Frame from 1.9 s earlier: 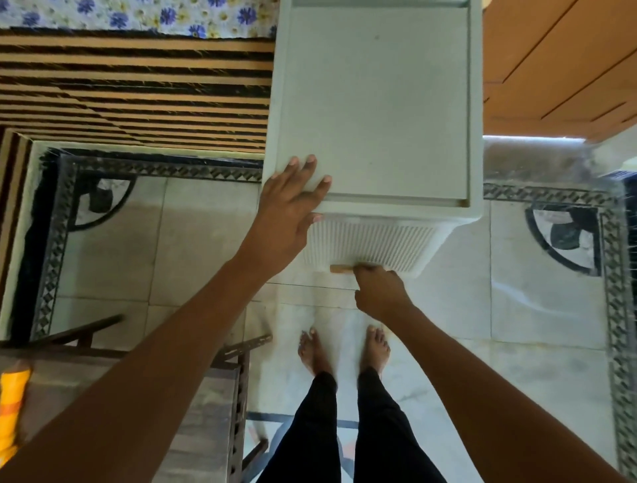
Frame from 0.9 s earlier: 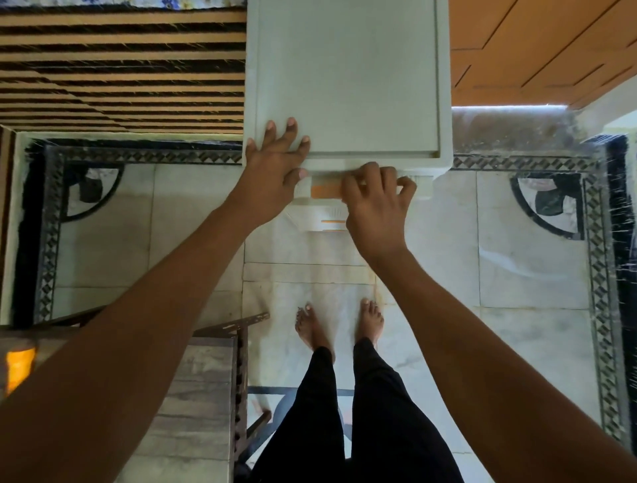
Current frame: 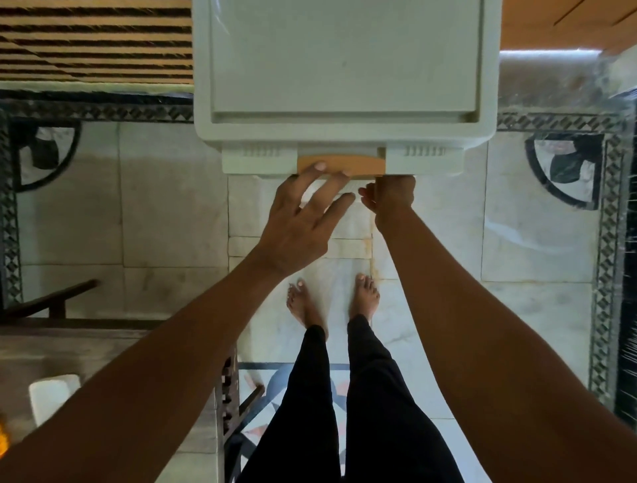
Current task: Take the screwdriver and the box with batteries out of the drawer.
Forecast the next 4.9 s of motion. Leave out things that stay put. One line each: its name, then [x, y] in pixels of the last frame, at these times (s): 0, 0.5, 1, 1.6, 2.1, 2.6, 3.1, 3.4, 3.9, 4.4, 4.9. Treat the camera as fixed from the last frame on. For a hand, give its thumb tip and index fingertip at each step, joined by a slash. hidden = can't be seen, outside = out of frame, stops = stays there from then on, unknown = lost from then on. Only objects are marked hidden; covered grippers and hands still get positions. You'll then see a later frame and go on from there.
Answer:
ribbed drawer flap with orange handle: [342, 161] [342, 161] [342, 161] [342, 161] [342, 161] [342, 161] [339, 161] [332, 180] [337, 208] [336, 162] [340, 164]
yellow screwdriver: hidden hidden hidden [306, 216] [294, 140] [291, 24] [308, 41] stops
blue box with batteries: hidden hidden hidden [375, 208] [404, 190] [392, 17] stops
left hand: [320, 195]/[340, 188] [297, 198]/[295, 185] unknown
right hand: [379, 176]/[376, 176] [373, 181]/[382, 173] [371, 186]/[371, 173] [377, 229]/[373, 232] [408, 225]/[399, 233] [386, 47]/[371, 71] [353, 194]/[353, 170] [367, 196]/[358, 202] [331, 268]/[341, 255] [330, 205]/[333, 187] [394, 190]/[405, 189]

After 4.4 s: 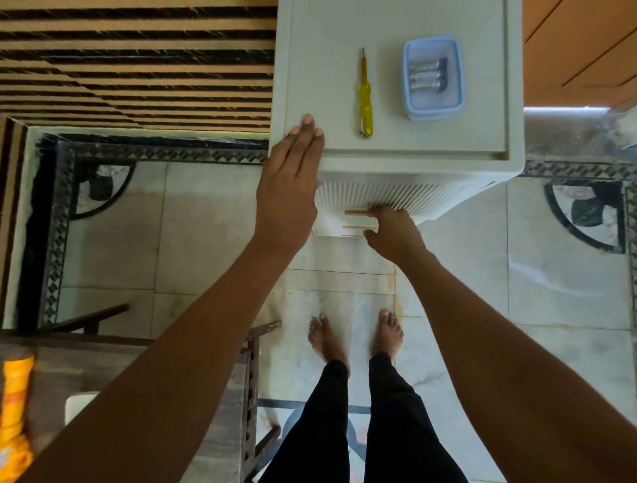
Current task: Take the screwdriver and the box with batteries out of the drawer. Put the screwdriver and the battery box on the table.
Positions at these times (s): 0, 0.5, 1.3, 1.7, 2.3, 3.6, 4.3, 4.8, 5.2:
yellow screwdriver: [364, 98] [364, 98] [364, 98] [364, 98] [334, 129] outside outside outside outside
blue box with batteries: [433, 78] [433, 78] [433, 78] [433, 78] [421, 113] outside outside outside outside
left hand: [314, 177]/[308, 124] [323, 183]/[311, 129] [347, 172]/[317, 134] [378, 102]/[337, 97] [336, 141]/[334, 146] outside outside outside outside
right hand: [368, 233]/[370, 218] [431, 218]/[440, 218] [459, 197]/[460, 192] [476, 124]/[485, 119] [437, 106]/[455, 127] outside unknown

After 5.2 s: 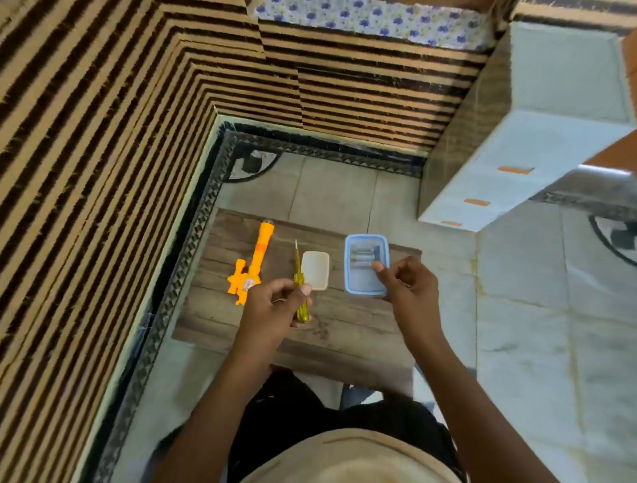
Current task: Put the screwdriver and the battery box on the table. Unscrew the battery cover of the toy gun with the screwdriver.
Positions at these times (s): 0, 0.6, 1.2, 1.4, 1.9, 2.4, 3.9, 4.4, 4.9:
yellow screwdriver: [300, 282] [285, 273] [291, 273] [291, 274] [293, 287] [285, 346] [289, 311] [280, 311] [275, 317]
blue box with batteries: [366, 265] [352, 278] [351, 278] [353, 280] stops
orange toy gun: [250, 277] [250, 277] [250, 277] [250, 277] [250, 277] [250, 277] [264, 263] stops
left hand: [306, 287]/[307, 296] [291, 282]/[291, 284] [293, 275]/[293, 280] [292, 275]/[292, 280] [294, 283]/[296, 289] [291, 341]/[290, 342] [266, 292]/[260, 284] [267, 291]/[260, 281] [269, 289]/[262, 279]
right hand: [378, 260]/[390, 282] [360, 279]/[365, 292] [360, 278]/[361, 283] [362, 282]/[362, 287] [359, 293]/[365, 293] [306, 338]/[296, 323] [288, 299]/[282, 314] [274, 305]/[277, 309] [275, 312]/[279, 300]

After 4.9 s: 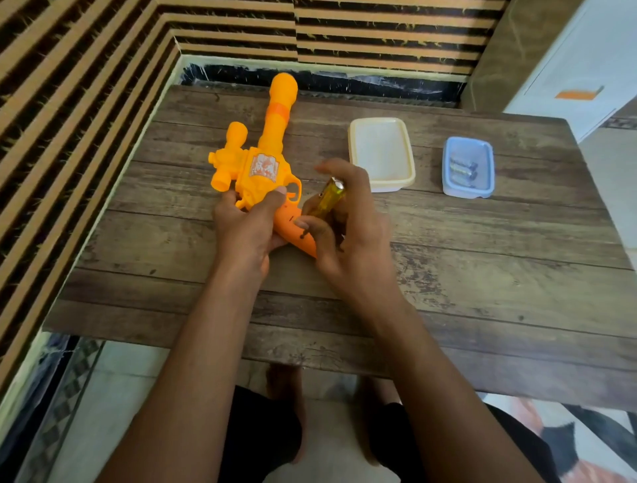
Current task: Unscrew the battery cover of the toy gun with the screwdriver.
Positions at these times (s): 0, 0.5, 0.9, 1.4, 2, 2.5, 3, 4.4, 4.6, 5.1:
yellow screwdriver: [323, 204] [318, 207] [313, 208] [311, 208] [305, 201] [308, 206] [309, 208] [308, 206] [309, 204] [314, 204]
right hand: [311, 216]/[322, 172] [321, 198]/[321, 171] [316, 210]/[303, 176] [318, 195]/[313, 168] [306, 197]/[300, 178] [315, 195]/[310, 171] [319, 197]/[309, 174] [312, 192]/[306, 170] [317, 190]/[304, 170] [327, 188]/[316, 176]

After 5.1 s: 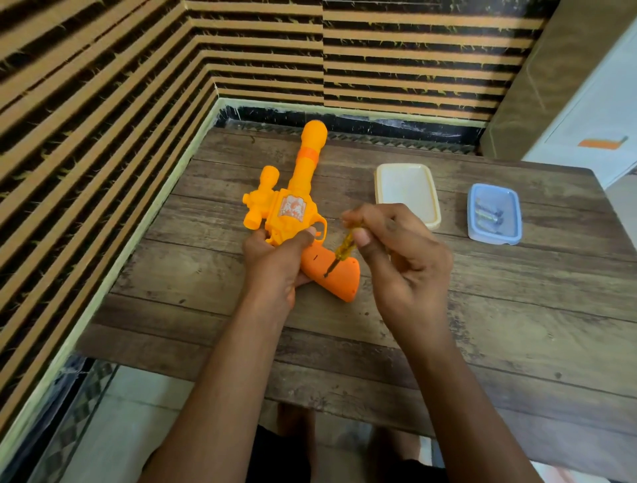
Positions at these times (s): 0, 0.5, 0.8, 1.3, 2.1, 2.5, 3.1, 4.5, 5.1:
right hand: [359, 232]/[348, 221] [359, 239]/[345, 205] [365, 228]/[360, 212] [360, 230]/[358, 201] [351, 234]/[350, 199] [358, 229]/[351, 208] [346, 234]/[342, 219] [346, 234]/[331, 212] [338, 234]/[334, 221]

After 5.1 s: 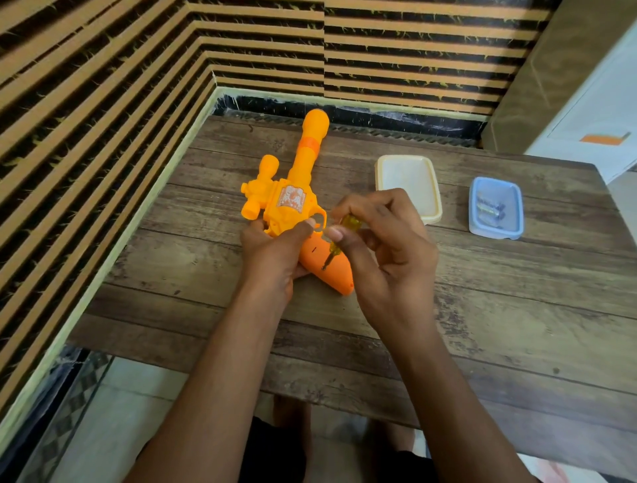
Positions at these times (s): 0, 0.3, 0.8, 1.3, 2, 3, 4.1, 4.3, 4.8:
yellow screwdriver: [338, 240] [340, 240] [334, 241] [336, 240] [338, 208] [326, 230] stops
orange toy gun: [293, 198] [293, 198] [293, 199] [293, 199] [283, 199] [267, 198] [308, 183] stops
left hand: [320, 223]/[296, 211] [318, 221]/[295, 211] [321, 225]/[298, 210] [318, 222]/[298, 208] [303, 221]/[285, 209] [285, 226]/[267, 208] [342, 203]/[297, 177] stops
right hand: [337, 226]/[334, 213] [345, 226]/[338, 204] [338, 230]/[333, 203] [353, 235]/[340, 196] [363, 218]/[352, 202] [350, 225]/[327, 209] [323, 263]/[325, 242] [323, 264]/[326, 246] [325, 264]/[328, 249]

